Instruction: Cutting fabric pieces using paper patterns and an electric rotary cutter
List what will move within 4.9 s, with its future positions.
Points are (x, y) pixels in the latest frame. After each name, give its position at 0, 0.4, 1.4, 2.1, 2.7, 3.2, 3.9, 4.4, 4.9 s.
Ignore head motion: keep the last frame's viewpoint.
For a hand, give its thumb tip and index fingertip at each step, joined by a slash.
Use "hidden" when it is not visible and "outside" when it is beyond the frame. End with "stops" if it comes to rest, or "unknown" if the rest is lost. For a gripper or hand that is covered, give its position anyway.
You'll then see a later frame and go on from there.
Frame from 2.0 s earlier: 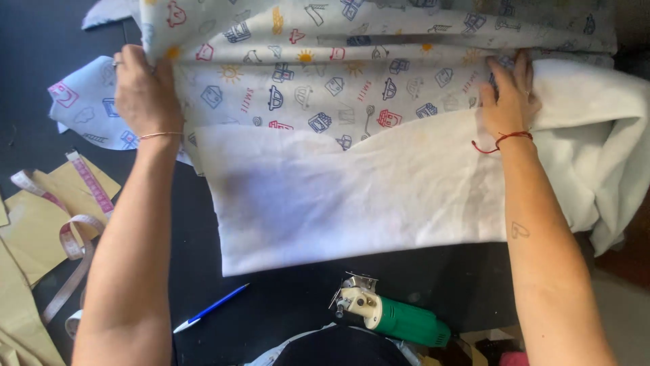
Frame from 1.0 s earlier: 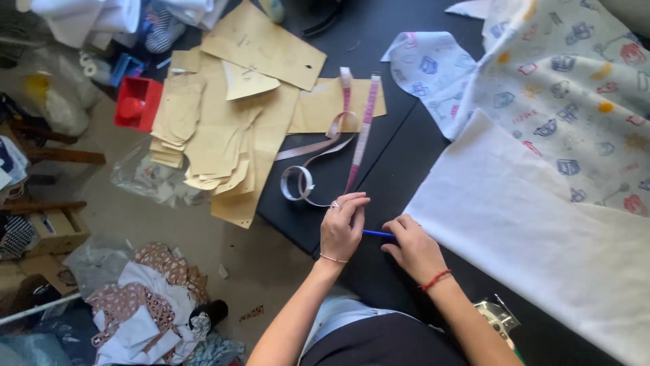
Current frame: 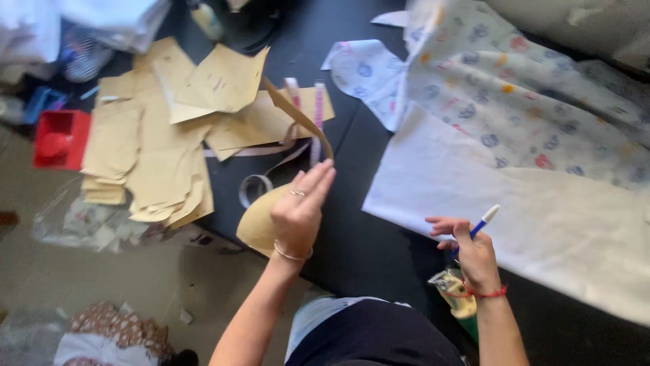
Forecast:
blue pen with white cap: (477, 228) (600, 283) (584, 259) (587, 258) (585, 259) (620, 259) (601, 298) (558, 303) (568, 197)
long tan paper trouser pattern: (300, 163) (493, 227) (485, 211) (478, 206) stops
tan paper sleeve pattern marked 6 MANGA: (223, 81) (264, 126) stops
left hand: (315, 183)/(336, 173) (460, 250)/(472, 254) (405, 203)/(423, 206) (417, 207)/(428, 189) (481, 232)/(500, 213) (517, 256)/(557, 243) (532, 244)/(570, 253) (518, 260)/(573, 255) (512, 229)/(532, 193)
right hand: (463, 215)/(439, 229) (645, 273)/(586, 257) (559, 252)/(567, 255) (564, 251)/(578, 256) (560, 249)/(582, 253) (614, 240)/(625, 239) (601, 280)/(607, 276) (555, 285)/(557, 283) (559, 184)/(558, 181)

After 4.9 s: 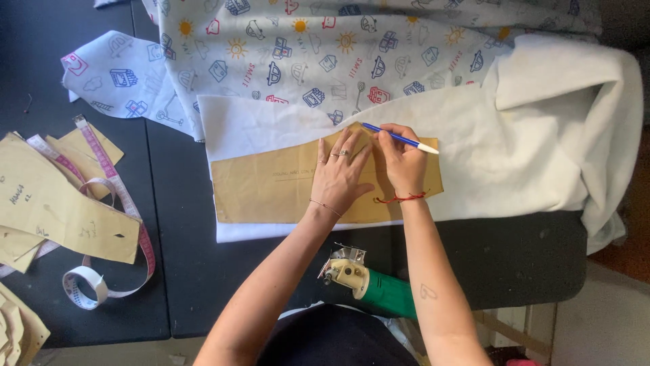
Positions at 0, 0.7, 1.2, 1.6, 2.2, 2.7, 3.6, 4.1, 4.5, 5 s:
blue pen with white cap: (400, 138) (364, 153) (315, 145) (371, 135) (343, 216) (468, 207) (446, 236) stops
green electric rotary cutter: (376, 288) (376, 288) (376, 288) (376, 288) (376, 288) (376, 288) (377, 289) (423, 305) (410, 284) (414, 253)
long tan paper trouser pattern: (323, 178) (323, 178) (323, 178) (323, 178) (323, 178) (323, 178) (271, 160) (130, 211) (140, 199) (140, 199)
left hand: (370, 190)/(370, 146) (285, 207)/(264, 172) (279, 212)/(241, 173) (248, 209)/(235, 193) (214, 217)/(225, 216) (299, 231)/(308, 210) (247, 206)/(269, 195) (182, 261)/(192, 232) (343, 236)/(359, 222) (342, 230)/(358, 219)
right hand: (383, 131)/(383, 128) (341, 150)/(342, 145) (294, 149)/(293, 146) (344, 137)/(346, 133) (324, 228)/(318, 223) (447, 212)/(448, 214) (382, 318)/(389, 287) (393, 317)/(414, 303) (380, 281)/(408, 276) (400, 236)/(413, 243)

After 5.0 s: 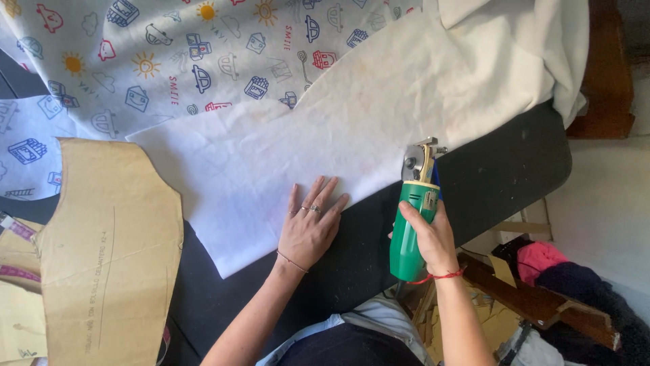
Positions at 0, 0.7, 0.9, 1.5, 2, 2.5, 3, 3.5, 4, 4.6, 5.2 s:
green electric rotary cutter: (416, 208) (455, 187) (460, 177) (444, 121) (460, 70) (427, 66) (383, 79) (367, 55) (340, 62) (284, 110) (200, 165)
long tan paper trouser pattern: (112, 259) (112, 259) (112, 259) (112, 259) (112, 259) (112, 259) (112, 259) (112, 259) (112, 259) (110, 282) (17, 333)
left hand: (338, 215)/(349, 198) (339, 213)/(350, 198) (342, 215)/(353, 200) (339, 217)/(352, 199) (268, 243)/(269, 227) (259, 251)/(257, 236) (256, 253)/(252, 237) (254, 253)/(252, 242) (251, 257)/(249, 247) (200, 269)/(178, 262) (147, 272)/(99, 280)
right hand: (399, 199)/(412, 199) (426, 202)/(442, 187) (449, 194)/(461, 174) (427, 139)/(441, 121) (477, 93)/(457, 68) (447, 87)/(429, 70) (398, 107)/(387, 82) (387, 82)/(358, 61) (363, 80)/(324, 67) (306, 138)/(267, 113) (214, 205)/(191, 173)

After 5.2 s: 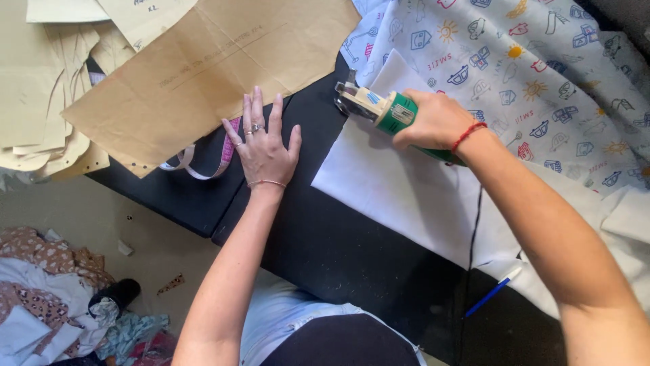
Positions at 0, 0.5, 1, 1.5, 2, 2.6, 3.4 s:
green electric rotary cutter: (394, 114) (487, 279) (476, 335) (472, 295) (449, 275) (412, 249) (339, 190)
long tan paper trouser pattern: (213, 61) (193, 126) stops
white fabric trouser piece: hidden (417, 183) (387, 185) (380, 176) stops
left hand: (298, 126)/(280, 95) (334, 197)/(312, 177) (283, 180)/(267, 153) (276, 197)/(283, 184) (275, 196)/(281, 185) (271, 195)/(276, 184) (269, 192)/(274, 180)
right hand: (396, 145)/(398, 113) (468, 304)/(485, 267) outside/(476, 334) (461, 322)/(469, 284) (441, 303)/(448, 265) (403, 279)/(413, 241) (329, 221)/(346, 187)

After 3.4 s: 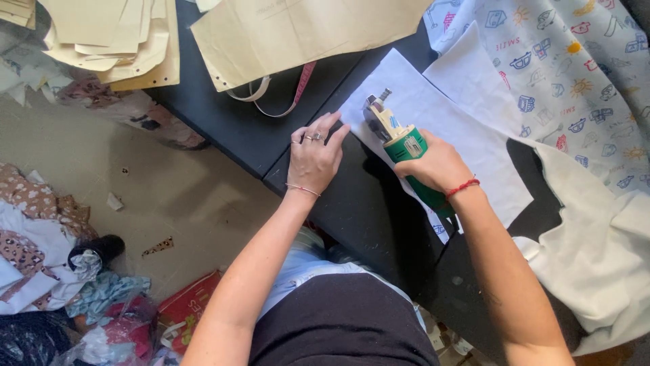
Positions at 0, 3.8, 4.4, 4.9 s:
white fabric trouser piece: (447, 137) outside hidden hidden
left hand: (339, 140)/(348, 127) outside outside/(223, 8) outside

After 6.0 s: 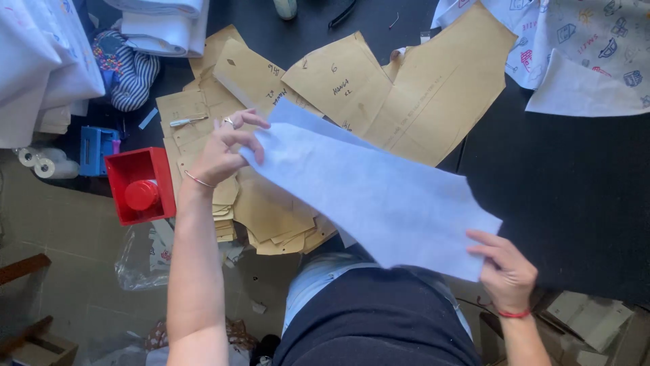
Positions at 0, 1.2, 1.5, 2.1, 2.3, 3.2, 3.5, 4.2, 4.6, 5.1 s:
long tan paper trouser pattern: (442, 94) (442, 94) (442, 94) (442, 94) (442, 94) outside outside outside outside hidden
white fabric trouser piece: (320, 127) (319, 155) (313, 144) outside outside hidden hidden hidden hidden hidden
white fabric trouser piece: (371, 198) (324, 157) (317, 146) outside outside hidden hidden hidden hidden hidden
left hand: (246, 164)/(260, 162) (332, 195)/(337, 185) (337, 191)/(335, 145) outside outside (536, 230)/(544, 226) (611, 360)/(616, 351) outside outside outside
right hand: (485, 250)/(466, 251) (377, 165)/(382, 170) (368, 174)/(371, 177) (444, 203)/(438, 196) (449, 194)/(448, 185) (605, 288)/(610, 280) outside outside (544, 364)/(551, 359) outside

